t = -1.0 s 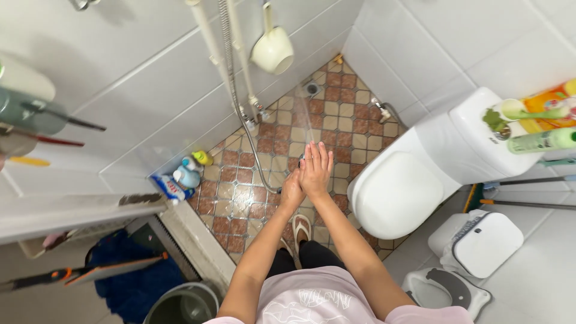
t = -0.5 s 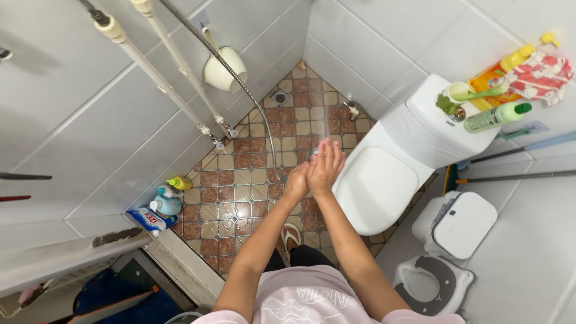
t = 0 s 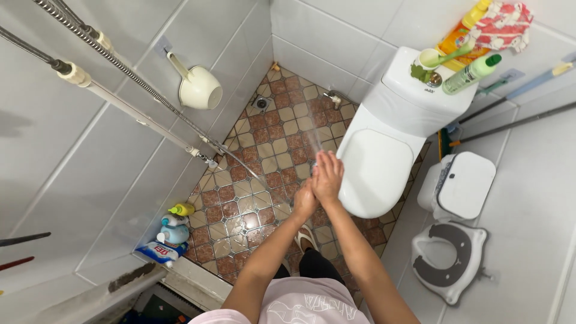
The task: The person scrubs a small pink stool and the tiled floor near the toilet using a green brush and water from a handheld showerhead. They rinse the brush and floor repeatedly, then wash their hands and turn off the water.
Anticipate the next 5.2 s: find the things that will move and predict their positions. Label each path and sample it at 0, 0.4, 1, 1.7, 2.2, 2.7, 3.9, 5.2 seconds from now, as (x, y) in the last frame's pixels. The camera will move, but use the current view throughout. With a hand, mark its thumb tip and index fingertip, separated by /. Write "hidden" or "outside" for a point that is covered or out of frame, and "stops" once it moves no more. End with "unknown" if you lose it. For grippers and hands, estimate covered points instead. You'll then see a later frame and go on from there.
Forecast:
chrome handheld showerhead with hose: (311, 182) (278, 206) (298, 212) (322, 216) (329, 220) (360, 246) (275, 162) (265, 105)
left hand: (320, 191)/(314, 181) (283, 221)/(279, 211) (298, 221)/(295, 216) (323, 225)/(323, 217) (324, 230)/(329, 216) (353, 260)/(356, 249) (233, 131)/(202, 116) (225, 74)/(186, 75)
right hand: (316, 166)/(320, 153) (285, 200)/(291, 187) (308, 208)/(317, 196) (339, 211)/(351, 201) (339, 215)/(353, 207) (375, 244)/(390, 241) (262, 152)/(257, 136) (246, 94)/(242, 77)

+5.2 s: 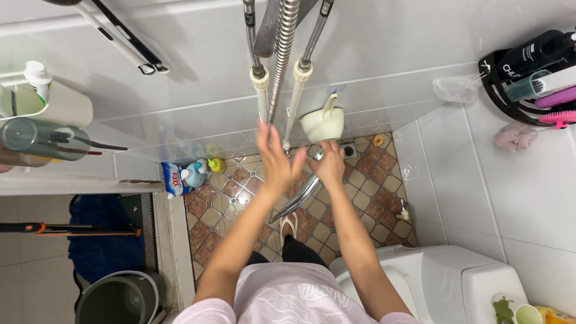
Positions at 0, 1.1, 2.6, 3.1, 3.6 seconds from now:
chrome handheld showerhead with hose: (311, 183) (296, 190) (281, 152) (283, 161) (283, 161)
left hand: (303, 148)/(271, 127) (237, 204)/(233, 202) (257, 164)/(247, 156) (264, 230)/(256, 217) (258, 283)/(254, 268)
right hand: (307, 158)/(319, 143) (306, 173)/(315, 167) (294, 149)/(306, 146) (273, 228)/(283, 219) (274, 270)/(280, 258)

